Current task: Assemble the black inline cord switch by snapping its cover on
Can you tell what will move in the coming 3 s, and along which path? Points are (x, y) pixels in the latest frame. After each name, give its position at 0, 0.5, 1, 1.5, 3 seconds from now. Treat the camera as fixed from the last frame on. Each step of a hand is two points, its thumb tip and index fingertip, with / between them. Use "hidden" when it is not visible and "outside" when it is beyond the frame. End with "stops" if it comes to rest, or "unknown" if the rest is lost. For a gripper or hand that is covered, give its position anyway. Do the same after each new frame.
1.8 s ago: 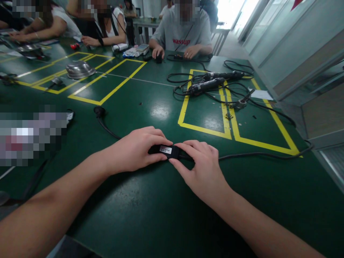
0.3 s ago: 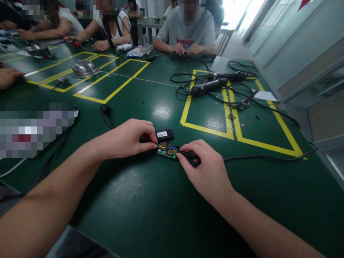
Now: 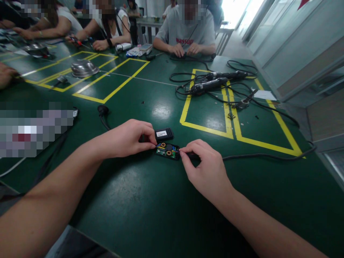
black switch cover with white label: (163, 134) (163, 134) (163, 133) (166, 145) (168, 152)
black inline switch base with circuit board and cord: (168, 150) (168, 151) (168, 151) (169, 156) (168, 158)
left hand: (154, 146)/(152, 149) (157, 145)/(154, 148) (162, 137)/(164, 131) (165, 147)/(171, 141) (168, 161)/(170, 152)
right hand: (184, 152)/(180, 158) (183, 152)/(179, 158) (186, 151)/(179, 147) (188, 158)/(180, 145) (176, 162)/(172, 152)

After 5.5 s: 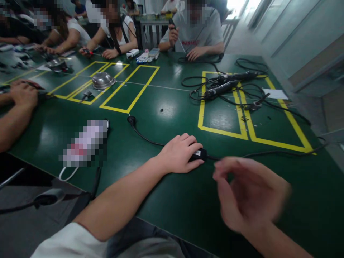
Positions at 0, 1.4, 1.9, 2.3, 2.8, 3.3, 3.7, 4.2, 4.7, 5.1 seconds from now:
black switch cover with white label: (198, 153) (177, 131) (177, 131) (177, 131) (177, 131) (178, 129) (183, 134) (185, 143) (178, 124) (176, 130)
black inline switch base with circuit board and cord: (198, 158) (184, 147) (184, 145) (183, 144) stops
left hand: (202, 162)/(200, 150) (179, 138)/(172, 143) (173, 141)/(170, 134) unknown

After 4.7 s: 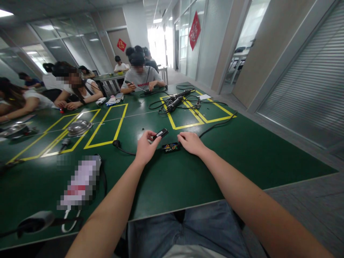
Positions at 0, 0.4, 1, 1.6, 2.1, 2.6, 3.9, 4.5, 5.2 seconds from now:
black switch cover with white label: (160, 134) (160, 139) (160, 139) (160, 139) (160, 139) (160, 139) (169, 141) (157, 138) (157, 138)
left hand: (158, 139)/(157, 137) (157, 141)/(156, 145) (159, 142)/(158, 147) (159, 143)/(158, 149) (161, 144)/(158, 150) (159, 142)/(158, 135) (166, 146)/(165, 138) (157, 142)/(155, 145) (162, 144)/(157, 149)
right hand: (172, 141)/(177, 141) (177, 137)/(182, 145) (177, 135)/(181, 144) (177, 137)/(181, 145) (174, 138)/(180, 145) (176, 136)/(180, 143) (174, 135)/(177, 143) (177, 137)/(182, 145) (174, 138)/(183, 145)

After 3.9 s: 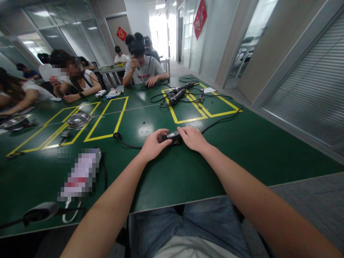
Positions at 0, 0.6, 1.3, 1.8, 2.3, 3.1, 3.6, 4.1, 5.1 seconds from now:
black switch cover with white label: (171, 135) (158, 132) (159, 132) (159, 132) (159, 132) (158, 133) (172, 140) (172, 140) (176, 140)
left hand: (167, 141)/(167, 133) (158, 136)/(156, 140) (164, 139)/(158, 144) (162, 136)/(158, 144) (161, 138)/(159, 146) (157, 136)/(157, 130) (169, 144)/(172, 136) (170, 146)/(173, 138) (173, 145)/(175, 138)
right hand: (176, 129)/(178, 138) (179, 132)/(184, 139) (176, 132)/(184, 140) (179, 130)/(185, 139) (178, 134)/(184, 140) (178, 129)/(182, 138) (174, 131)/(180, 139) (173, 134)/(180, 140) (178, 136)/(183, 136)

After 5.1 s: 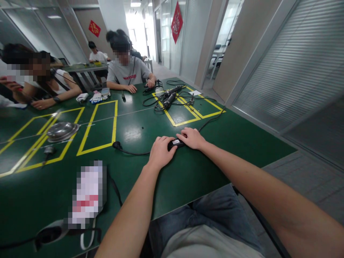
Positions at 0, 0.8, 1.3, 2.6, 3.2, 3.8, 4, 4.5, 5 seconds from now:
black switch cover with white label: (176, 142) (153, 136) (151, 136) (151, 136) (151, 136) (168, 137) (173, 142) stops
left hand: (174, 146)/(175, 140) (153, 139)/(153, 139) (164, 141)/(161, 148) (162, 140)/(159, 148) (163, 142)/(160, 147) (165, 142)/(165, 134) (171, 147)/(173, 140) stops
right hand: (176, 138)/(180, 137) (176, 138)/(178, 134) (174, 134)/(180, 141) (176, 131)/(182, 141) (175, 134)/(180, 140) (178, 129)/(181, 139) (175, 131)/(180, 139) (173, 135)/(179, 140) (173, 134)/(178, 140)

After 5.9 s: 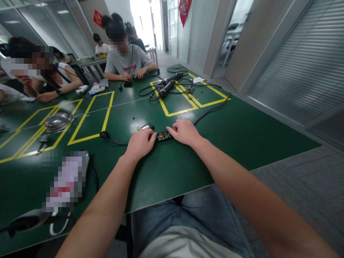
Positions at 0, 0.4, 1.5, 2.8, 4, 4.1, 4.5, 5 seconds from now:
black switch cover with white label: (146, 128) (146, 128) (152, 125) (145, 128) (146, 127) (146, 128) (163, 134) (163, 134)
left hand: (155, 134)/(152, 141) (156, 134)/(153, 139) (151, 131)/(150, 123) (145, 130)/(145, 132) (150, 130)/(146, 126) (147, 130)/(144, 125) (161, 138)/(162, 129) (161, 141)/(163, 131)
right hand: (166, 128)/(174, 136) (166, 128)/(174, 135) (170, 120)/(174, 130) (170, 125)/(175, 133) (169, 125)/(175, 132) (170, 124)/(175, 131) (169, 120)/(174, 131) (166, 126)/(174, 133)

